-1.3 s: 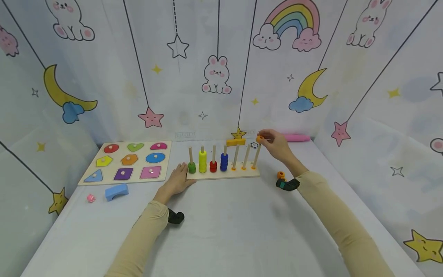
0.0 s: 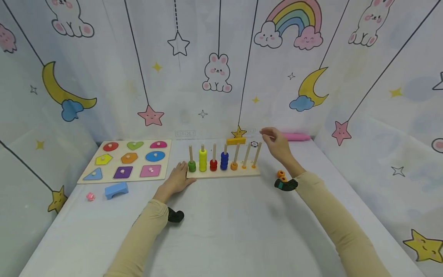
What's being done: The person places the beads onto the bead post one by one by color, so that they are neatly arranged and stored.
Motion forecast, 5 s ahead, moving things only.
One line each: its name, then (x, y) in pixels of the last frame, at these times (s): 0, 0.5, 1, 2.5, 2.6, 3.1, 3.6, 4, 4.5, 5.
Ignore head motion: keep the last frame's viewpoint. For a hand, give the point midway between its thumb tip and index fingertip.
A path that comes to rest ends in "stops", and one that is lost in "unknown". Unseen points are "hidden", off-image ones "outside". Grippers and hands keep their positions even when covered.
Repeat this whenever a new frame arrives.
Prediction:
orange wooden bead: (280, 174) (280, 174) (280, 173) (247, 136) (244, 136) (238, 141) (234, 162) stops
right hand: (264, 133) (280, 157) (280, 171) (249, 132) (244, 134) (238, 138) (248, 132) (275, 136) (289, 163) (283, 180)

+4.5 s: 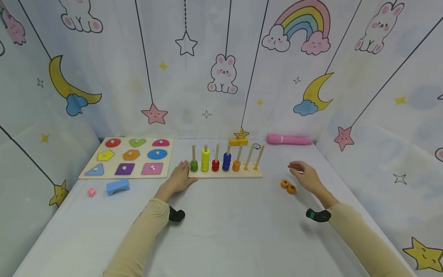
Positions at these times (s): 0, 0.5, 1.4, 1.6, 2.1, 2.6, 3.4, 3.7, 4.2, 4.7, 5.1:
orange wooden bead: (284, 184) (284, 184) (282, 154) (276, 142) (245, 142) (242, 144) (238, 160) stops
orange wooden bead: (291, 189) (291, 189) (291, 189) (291, 189) (291, 189) (291, 189) (291, 189) (291, 189) (290, 191) (289, 190) (290, 162)
right hand: (292, 167) (285, 183) (284, 151) (278, 140) (247, 140) (242, 142) (282, 144) (288, 162) (292, 186) (290, 187) (292, 159)

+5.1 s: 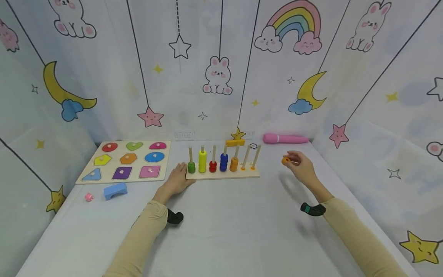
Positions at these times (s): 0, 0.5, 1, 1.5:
orange wooden bead: (286, 161) (260, 136) (240, 142) (236, 155)
right hand: (288, 157) (263, 131) (240, 138) (239, 139)

